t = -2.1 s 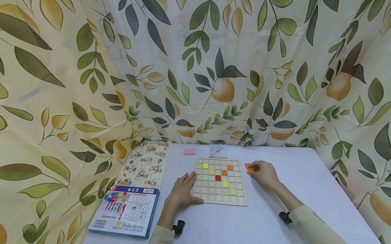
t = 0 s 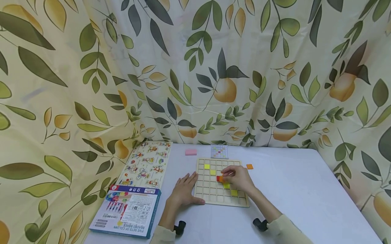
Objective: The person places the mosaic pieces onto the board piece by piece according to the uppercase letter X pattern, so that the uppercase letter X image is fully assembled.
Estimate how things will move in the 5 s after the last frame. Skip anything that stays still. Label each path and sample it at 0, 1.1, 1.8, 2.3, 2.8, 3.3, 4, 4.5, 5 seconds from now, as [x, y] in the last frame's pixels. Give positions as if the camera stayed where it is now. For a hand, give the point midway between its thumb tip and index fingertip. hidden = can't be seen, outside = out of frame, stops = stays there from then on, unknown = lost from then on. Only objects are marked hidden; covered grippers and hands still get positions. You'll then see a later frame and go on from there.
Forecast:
orange square mosaic tile: [222, 180] [213, 184] stops
orange square mosaic tile: [249, 166] [249, 166] [249, 166] [249, 166] [250, 166] [247, 166] [239, 166] [230, 168] [216, 179]
right hand: [229, 176] [220, 181] [226, 176] [244, 166] [255, 166] [255, 166] [247, 163] [235, 169] [224, 175]

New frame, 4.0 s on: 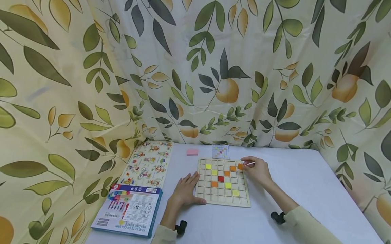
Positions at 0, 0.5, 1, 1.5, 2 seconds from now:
orange square mosaic tile: [241, 167] [232, 168] [217, 179] [211, 185] [208, 189]
right hand: [249, 164] [236, 169] [226, 175] [219, 181] [215, 185]

